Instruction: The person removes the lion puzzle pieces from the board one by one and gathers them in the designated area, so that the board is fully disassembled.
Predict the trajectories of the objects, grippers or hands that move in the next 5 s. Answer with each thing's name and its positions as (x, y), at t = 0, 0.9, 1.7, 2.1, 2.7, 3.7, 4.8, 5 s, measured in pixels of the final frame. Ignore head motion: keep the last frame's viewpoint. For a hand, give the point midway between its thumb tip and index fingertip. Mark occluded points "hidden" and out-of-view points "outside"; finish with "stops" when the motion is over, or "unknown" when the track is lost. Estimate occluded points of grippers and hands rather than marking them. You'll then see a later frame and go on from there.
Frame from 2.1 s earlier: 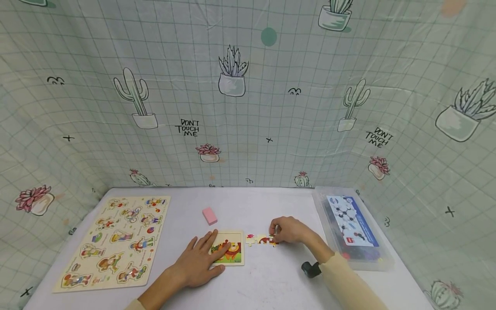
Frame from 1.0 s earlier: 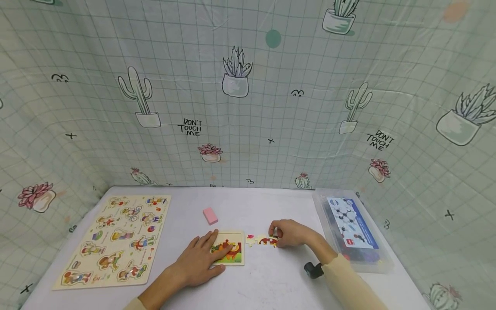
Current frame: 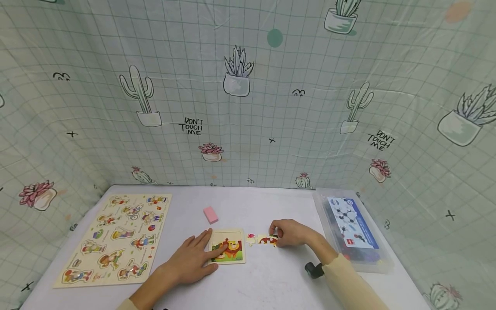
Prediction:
puzzle edge piece with green foliage: (218, 245) (218, 245) (218, 245) (218, 245) (218, 246) (218, 245) (224, 234) (234, 233)
right hand: (275, 238) (274, 234) (231, 238) (222, 240) (222, 240) (219, 241) (227, 228) (236, 227)

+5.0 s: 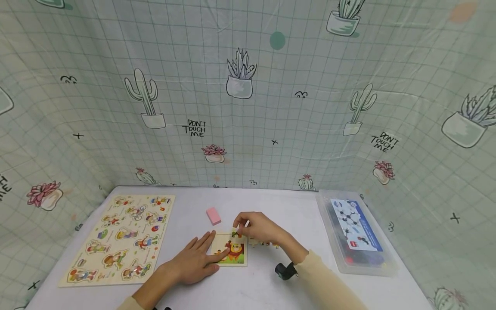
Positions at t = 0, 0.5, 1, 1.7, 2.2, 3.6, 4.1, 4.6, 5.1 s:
puzzle edge piece with green foliage: (236, 234) (251, 248) (254, 251) stops
right hand: (238, 228) (253, 241) (255, 246) (255, 247) (254, 247) (254, 248) stops

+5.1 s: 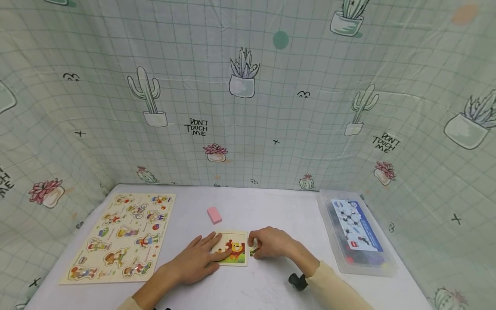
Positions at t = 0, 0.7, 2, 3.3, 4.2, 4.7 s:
right hand: (255, 250) (239, 239) (237, 241) (237, 239) (232, 240) (239, 235)

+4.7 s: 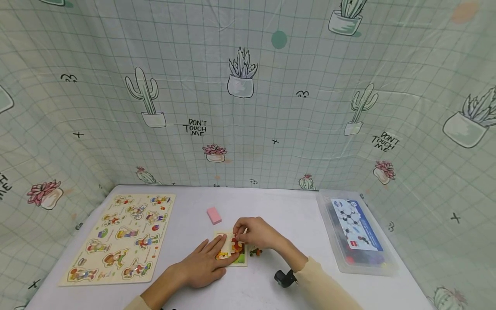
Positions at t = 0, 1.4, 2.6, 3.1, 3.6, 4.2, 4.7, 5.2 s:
puzzle center piece with lion mane and cheek: (237, 244) (264, 252) stops
right hand: (238, 235) (267, 243) (267, 245) (267, 245) (266, 245) (267, 243) (248, 240) (241, 245)

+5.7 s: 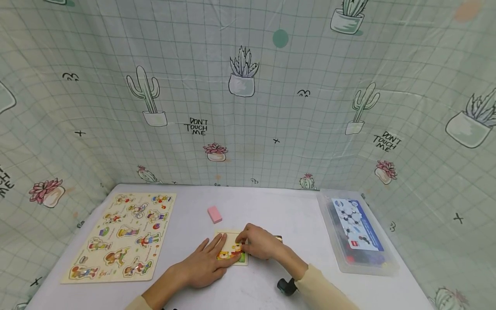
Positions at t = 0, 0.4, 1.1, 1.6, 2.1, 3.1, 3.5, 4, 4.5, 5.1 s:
puzzle edge piece with lion face: (239, 247) (239, 247) (238, 247) (238, 246) (238, 246) (260, 242) (274, 246) (278, 251) stops
right hand: (241, 243) (241, 243) (241, 241) (241, 241) (240, 243) (263, 238) (276, 243) (280, 247) stops

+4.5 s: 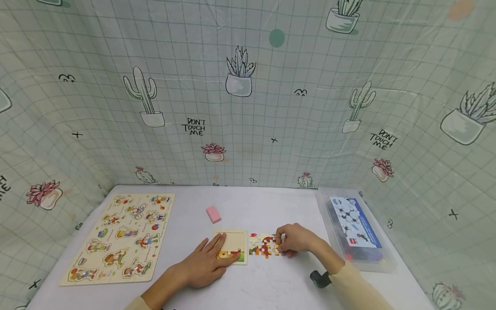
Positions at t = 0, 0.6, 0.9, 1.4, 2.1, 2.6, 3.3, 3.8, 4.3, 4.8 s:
right hand: (280, 246) (279, 246) (279, 245) (279, 246) (278, 247) (276, 246) (276, 246) (277, 238) (251, 235) (224, 247)

